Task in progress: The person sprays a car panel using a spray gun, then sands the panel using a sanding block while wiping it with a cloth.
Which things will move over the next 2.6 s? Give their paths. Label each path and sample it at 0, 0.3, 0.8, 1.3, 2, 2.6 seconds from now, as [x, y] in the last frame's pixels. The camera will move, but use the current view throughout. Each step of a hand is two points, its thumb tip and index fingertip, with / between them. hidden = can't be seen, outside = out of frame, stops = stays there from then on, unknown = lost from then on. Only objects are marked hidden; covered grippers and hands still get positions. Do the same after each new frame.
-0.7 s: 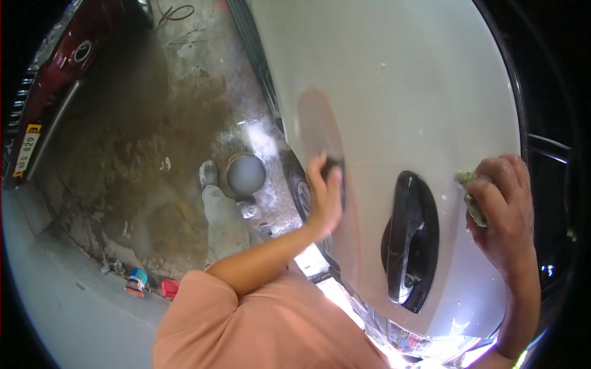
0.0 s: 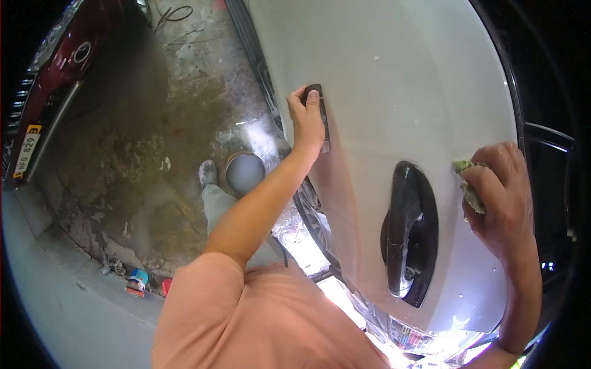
black sanding block: [319, 115] [332, 158] [320, 120] [310, 113] [315, 137] [319, 147]
left hand: [319, 107]/[309, 99] [327, 140]/[316, 131] [315, 105]/[305, 100] [310, 101]/[300, 96] [309, 119]/[301, 116] [309, 127]/[301, 124]

